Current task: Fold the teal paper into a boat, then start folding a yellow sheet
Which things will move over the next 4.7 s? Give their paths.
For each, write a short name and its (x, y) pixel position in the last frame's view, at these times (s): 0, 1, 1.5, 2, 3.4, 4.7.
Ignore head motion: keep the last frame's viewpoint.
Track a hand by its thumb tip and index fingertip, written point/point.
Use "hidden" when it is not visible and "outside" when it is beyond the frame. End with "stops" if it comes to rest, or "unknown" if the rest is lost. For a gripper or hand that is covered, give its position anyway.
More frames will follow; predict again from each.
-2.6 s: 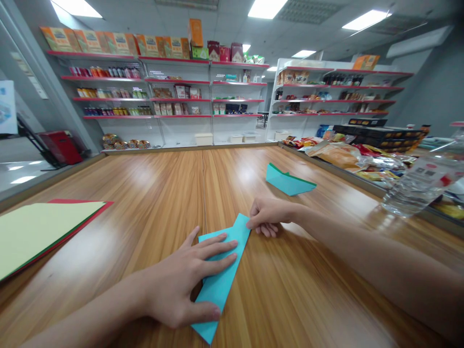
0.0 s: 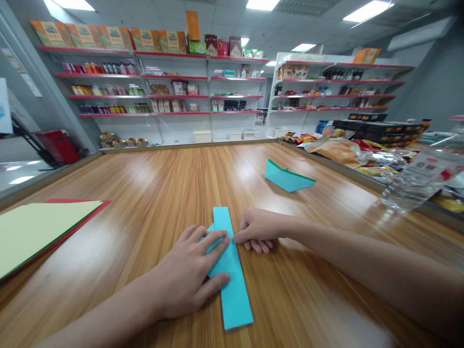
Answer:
teal folded paper sheet: (228, 261) (231, 263) (213, 251) (188, 241) (216, 274) (216, 278)
left hand: (229, 278)/(235, 244) (232, 267)/(225, 255) (224, 256)/(208, 255) (193, 240)/(178, 245) (206, 320)/(241, 267) (204, 323)/(240, 266)
right hand: (238, 243)/(251, 252) (237, 244)/(246, 255) (240, 244)/(248, 257) (241, 246)/(251, 257) (240, 267)/(253, 274) (251, 223)/(262, 226)

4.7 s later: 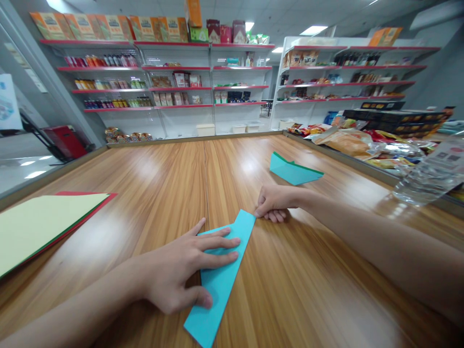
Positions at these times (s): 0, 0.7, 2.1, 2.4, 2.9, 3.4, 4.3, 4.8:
teal folded paper sheet: (222, 268) (220, 264) (220, 256) (222, 251) (223, 253) (225, 255) (227, 263) (227, 266)
left hand: (210, 311)/(245, 257) (210, 308)/(246, 255) (217, 301)/(242, 242) (221, 305)/(242, 236) unknown
right hand: (256, 215)/(267, 218) (246, 256)/(258, 262) (243, 243)/(259, 247) (237, 321)/(257, 318) (240, 314)/(258, 316) (240, 299)/(256, 302) (250, 254)/(261, 256) (252, 242)/(265, 246)

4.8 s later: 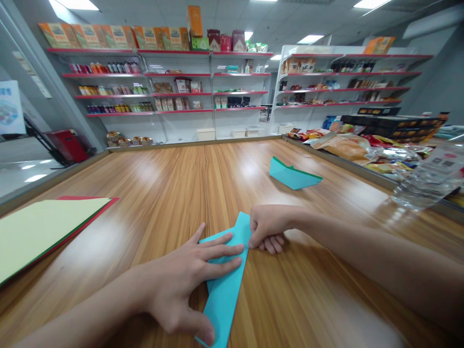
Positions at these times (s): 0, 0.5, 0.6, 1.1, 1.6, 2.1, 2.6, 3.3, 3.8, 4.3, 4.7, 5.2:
teal folded paper sheet: (226, 273) (227, 271) (227, 271) (229, 267) (222, 223) (220, 202) (221, 211) (219, 220) (219, 219) (220, 216) stops
right hand: (251, 249)/(264, 252) (254, 231)/(267, 234) (253, 228)/(266, 230) (256, 195)/(264, 205) (225, 211)/(222, 204) (227, 211)/(221, 200) (223, 216)/(223, 206) (221, 233)/(217, 205) (224, 231)/(217, 201) (235, 223)/(223, 190) (234, 223)/(224, 201) (233, 221)/(215, 207)

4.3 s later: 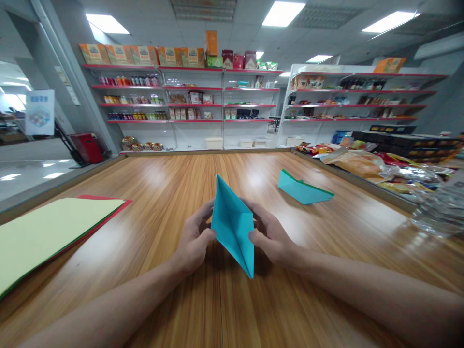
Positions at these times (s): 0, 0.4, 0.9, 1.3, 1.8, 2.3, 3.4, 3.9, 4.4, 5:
teal folded paper sheet: (233, 226) (239, 228) (237, 225) (230, 225) (218, 229) (236, 232) (239, 235) (233, 238) (240, 232) (236, 234)
left hand: (220, 231)/(226, 200) (225, 235)/(239, 214) (227, 231)/(230, 217) (224, 231)/(226, 217) (221, 198)/(220, 207) (224, 203)/(226, 181) (234, 245)/(242, 249) (230, 231)/(240, 235) (234, 238)/(244, 233) (242, 247)/(245, 231)
right hand: (247, 234)/(237, 201) (247, 234)/(242, 212) (247, 232)/(232, 218) (241, 241)/(230, 221) (246, 238)/(230, 225) (230, 262)/(230, 224) (242, 244)/(247, 246) (241, 233)/(240, 244) (248, 227)/(245, 234) (243, 236)/(243, 236)

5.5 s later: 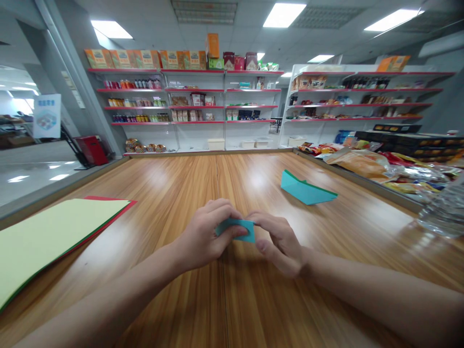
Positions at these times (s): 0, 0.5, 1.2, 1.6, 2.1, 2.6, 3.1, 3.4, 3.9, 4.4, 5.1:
teal folded paper sheet: (236, 230) (235, 216) (231, 221) (228, 227) (235, 236) (234, 238) (232, 238) (232, 237) (238, 245) (230, 253) (232, 253)
left hand: (244, 228)/(241, 229) (244, 231)/(256, 223) (231, 234)/(225, 215) (220, 222)/(224, 217) (225, 230)/(233, 228) (223, 227)/(236, 216) (215, 231)/(236, 215) (214, 231)/(235, 215) (226, 234)/(235, 225) (226, 224)/(221, 233) (233, 231)/(225, 240)
right hand: (255, 244)/(243, 237) (252, 231)/(249, 236) (242, 252)/(235, 256) (242, 254)/(234, 258) (244, 229)/(244, 198) (246, 225)/(231, 218) (246, 228)/(228, 219) (245, 227)/(228, 219) (245, 225)/(233, 220) (244, 239)/(233, 240) (245, 249)/(236, 255)

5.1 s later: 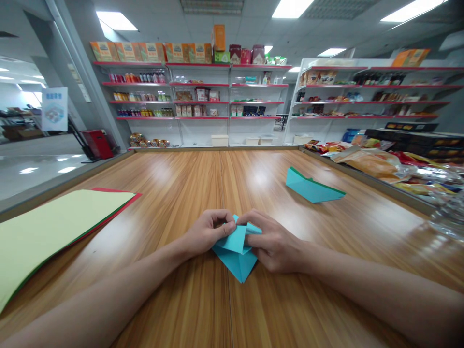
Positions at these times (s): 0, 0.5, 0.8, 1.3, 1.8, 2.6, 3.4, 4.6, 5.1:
teal folded paper sheet: (238, 247) (246, 237) (246, 236) (239, 228) (235, 219) (231, 218) (234, 211) (233, 216) (237, 212)
left hand: (240, 226)/(231, 234) (232, 225)/(248, 215) (230, 227)/(249, 218) (224, 232)/(245, 227) (233, 223)/(223, 194) (216, 191)/(223, 207) (235, 216)/(238, 212) (229, 204)/(228, 213) (230, 205)/(233, 212)
right hand: (251, 244)/(242, 249) (252, 218)/(253, 199) (253, 224)/(239, 222) (242, 244)/(237, 250) (243, 234)/(247, 201) (242, 231)/(246, 242) (248, 218)/(254, 236) (244, 226)/(256, 251) (250, 214)/(259, 231)

